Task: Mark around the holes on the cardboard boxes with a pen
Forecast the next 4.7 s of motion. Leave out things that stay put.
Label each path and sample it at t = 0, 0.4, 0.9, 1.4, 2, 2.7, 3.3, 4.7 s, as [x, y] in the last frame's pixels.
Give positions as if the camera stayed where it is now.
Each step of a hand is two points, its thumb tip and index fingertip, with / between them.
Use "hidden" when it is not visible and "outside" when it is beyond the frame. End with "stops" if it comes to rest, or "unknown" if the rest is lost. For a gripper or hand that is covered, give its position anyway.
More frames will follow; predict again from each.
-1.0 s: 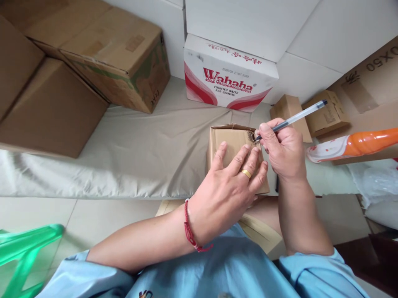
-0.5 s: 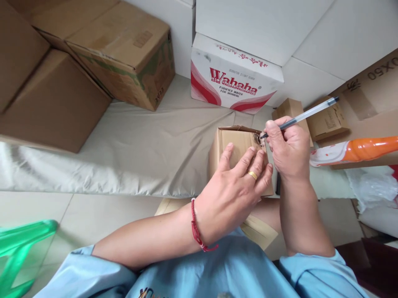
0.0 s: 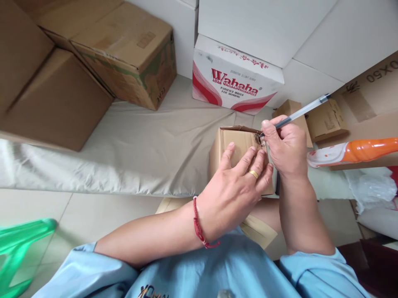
black pen with clear barrel: [295, 116] [291, 113] [307, 117] [294, 121] [325, 118] hidden hidden hidden
black smartphone: [277, 185] [277, 185] [277, 185] [277, 185] [277, 185] [277, 185] [288, 180] hidden
left hand: [261, 188]/[272, 166] [261, 186]/[271, 166] [260, 186]/[268, 169] [261, 185]/[265, 173] [260, 184]/[266, 173] [253, 187]/[262, 171] [258, 192]/[263, 174] [243, 198]/[252, 194]
right hand: [262, 119]/[264, 133] [261, 118]/[264, 132] [272, 120]/[272, 129] [265, 127]/[266, 139] [288, 125]/[286, 136] [282, 175]/[292, 177] [271, 183]/[288, 185] [253, 195]/[292, 172]

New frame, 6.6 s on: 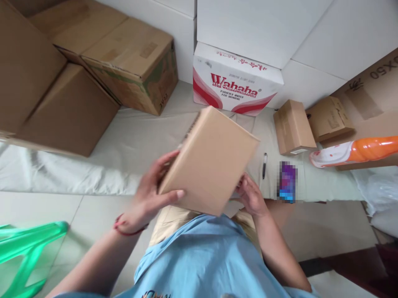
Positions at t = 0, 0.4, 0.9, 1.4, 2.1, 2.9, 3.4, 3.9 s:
medium taped cardboard box: [210, 161] [160, 144] [93, 120] stops
small narrow cardboard box: [294, 127] [294, 127] [294, 127] [265, 143] [224, 165] [252, 161] [225, 171] [224, 168]
right hand: [243, 179]/[232, 174] [253, 177]/[247, 176] [297, 153]/[325, 153] unknown

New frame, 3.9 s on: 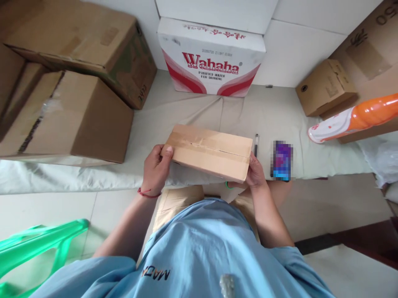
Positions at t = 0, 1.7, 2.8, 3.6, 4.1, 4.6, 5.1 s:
black pen with clear barrel: [256, 146] [256, 146] [256, 146] [256, 143] [263, 141] [228, 135] [225, 133]
small narrow cardboard box: [209, 152] [196, 149] [192, 156] [209, 165] [214, 184] stops
left hand: [171, 147]/[171, 152] [174, 153]/[164, 142] [162, 157]/[151, 147] [176, 165]/[168, 145] [188, 155]/[186, 149] [215, 181]/[220, 181] [213, 184]/[218, 182]
right hand: [246, 155]/[244, 150] [238, 158]/[241, 150] [239, 163]/[240, 157] [255, 151]/[256, 152] [251, 125]/[251, 128] [209, 135]/[208, 137] [208, 132]/[207, 137]

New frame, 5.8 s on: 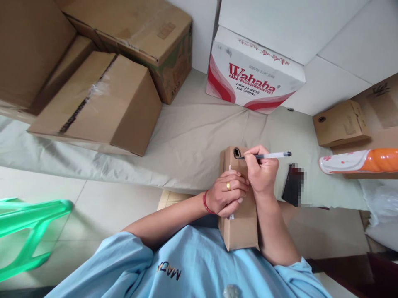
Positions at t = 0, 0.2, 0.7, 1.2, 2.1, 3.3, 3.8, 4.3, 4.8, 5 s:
black pen with clear barrel: [266, 156] [269, 155] [264, 154] [265, 154] [265, 155] [261, 157] [266, 158] [269, 177] [261, 160] [261, 160]
right hand: [248, 154]/[245, 160] [251, 149]/[247, 153] [245, 147]/[241, 150] [247, 148]/[245, 151] [249, 152]/[248, 157] [243, 153]/[241, 159] [251, 151]/[248, 155] [265, 170]/[265, 164] [279, 185]/[303, 185] [280, 184]/[300, 188]

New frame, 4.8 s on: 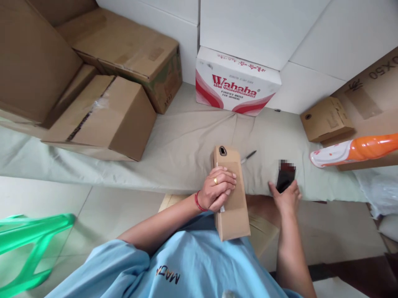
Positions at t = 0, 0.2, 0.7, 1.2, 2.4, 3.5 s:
black smartphone: [285, 177] [286, 176] [286, 183] hidden [282, 175] [276, 171]
small narrow cardboard box: [230, 193] [232, 193] [232, 192] [226, 177] [235, 186] [211, 155]
left hand: [229, 192]/[235, 192] [231, 191]/[236, 192] [230, 191]/[236, 192] [229, 198]/[227, 179] [210, 183]/[210, 178] [197, 178]/[189, 158]
right hand: [272, 182]/[297, 180] [274, 180]/[294, 183] [276, 185]/[292, 189] unknown

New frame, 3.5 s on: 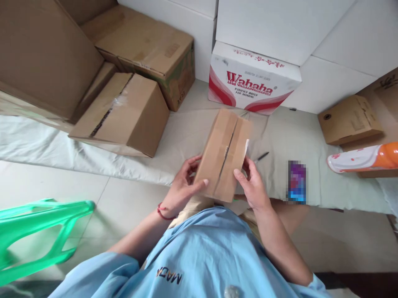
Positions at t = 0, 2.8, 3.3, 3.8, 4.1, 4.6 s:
small narrow cardboard box: [223, 155] [183, 95] stops
flat printed cardboard box: [350, 120] hidden [231, 170] [229, 169] [241, 178] [232, 176]
left hand: [209, 178]/[201, 157] [193, 157]/[193, 156] [208, 168]/[207, 154] [200, 176]/[199, 160] [197, 162]/[208, 161] unknown

